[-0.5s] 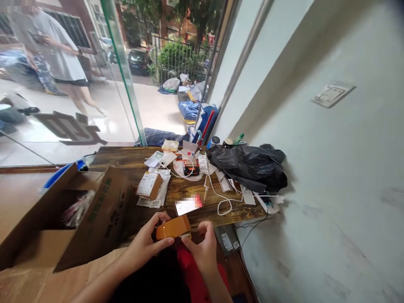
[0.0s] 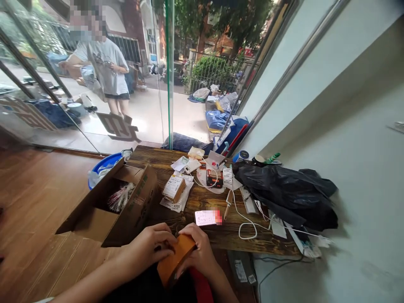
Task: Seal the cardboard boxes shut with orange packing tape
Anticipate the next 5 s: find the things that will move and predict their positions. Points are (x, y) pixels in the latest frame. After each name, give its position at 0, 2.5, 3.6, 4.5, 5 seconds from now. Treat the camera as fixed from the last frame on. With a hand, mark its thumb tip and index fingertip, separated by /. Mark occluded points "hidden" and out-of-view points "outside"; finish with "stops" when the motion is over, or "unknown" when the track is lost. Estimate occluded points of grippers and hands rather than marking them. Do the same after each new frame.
orange packing tape roll: (176, 259) (99, 188) (108, 197) (138, 211) (157, 207)
brown cardboard box with green print: (112, 205) hidden (117, 216) (131, 203) (125, 204)
right hand: (171, 270)/(178, 235) (92, 196)/(98, 190) (85, 201)/(100, 192) (125, 212)/(137, 208) (141, 191)/(149, 180)

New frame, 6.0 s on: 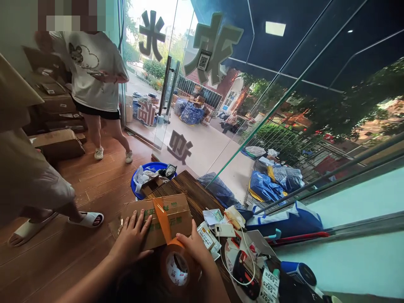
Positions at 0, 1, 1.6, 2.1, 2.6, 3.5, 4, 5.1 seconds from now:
orange packing tape roll: (179, 268) (166, 294) hidden hidden (155, 203) (155, 226) (166, 218) (160, 233)
brown cardboard box with green print: (157, 222) (159, 224) (159, 223) (150, 222) (150, 192) (153, 187) (152, 190) (156, 189)
left hand: (149, 247)/(151, 216) (150, 254)/(151, 217) (168, 218)/(167, 197) unknown
right hand: (178, 235)/(189, 219) (159, 277)/(167, 269) (154, 258)/(160, 249) (163, 241)/(165, 239) (156, 179)/(160, 182) (156, 213)/(154, 223) (163, 206)/(167, 214) (160, 216)/(171, 213)

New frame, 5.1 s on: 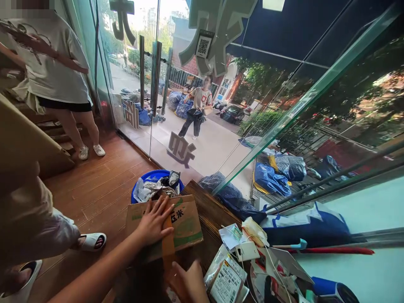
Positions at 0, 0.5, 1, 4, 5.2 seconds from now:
orange packing tape roll: (176, 288) (184, 267) hidden outside outside
brown cardboard box with green print: (164, 227) (160, 232) hidden (145, 302) outside
left hand: (171, 226)/(169, 201) (123, 222)/(132, 212) unknown
right hand: (173, 262)/(185, 250) (181, 243)/(195, 228) unknown

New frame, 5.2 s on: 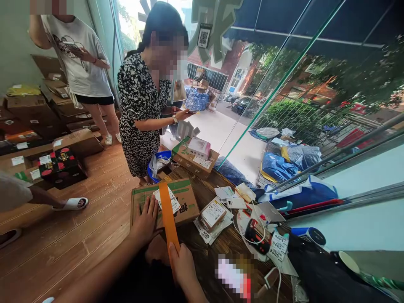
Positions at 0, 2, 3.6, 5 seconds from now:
orange packing tape roll: (175, 262) (175, 214) (173, 216) hidden
brown cardboard box with green print: (164, 206) (166, 186) (165, 186) (154, 179)
left hand: (161, 227)/(156, 201) (160, 203)/(157, 176) (165, 163)/(168, 167) (158, 196)/(153, 174)
right hand: (174, 243)/(173, 250) (171, 195)/(170, 203) (178, 195)/(195, 196) unknown

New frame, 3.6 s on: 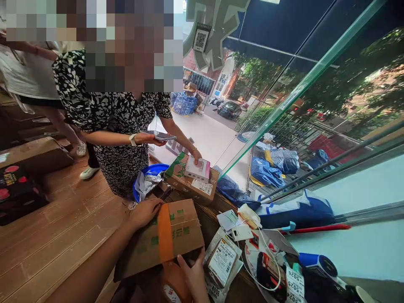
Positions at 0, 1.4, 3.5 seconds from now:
orange packing tape roll: (175, 289) hidden (175, 247)
brown cardboard box with green print: (161, 238) (145, 230) (147, 266)
left hand: (160, 203)/(163, 204) (152, 260)/(143, 222) (156, 217)/(157, 216)

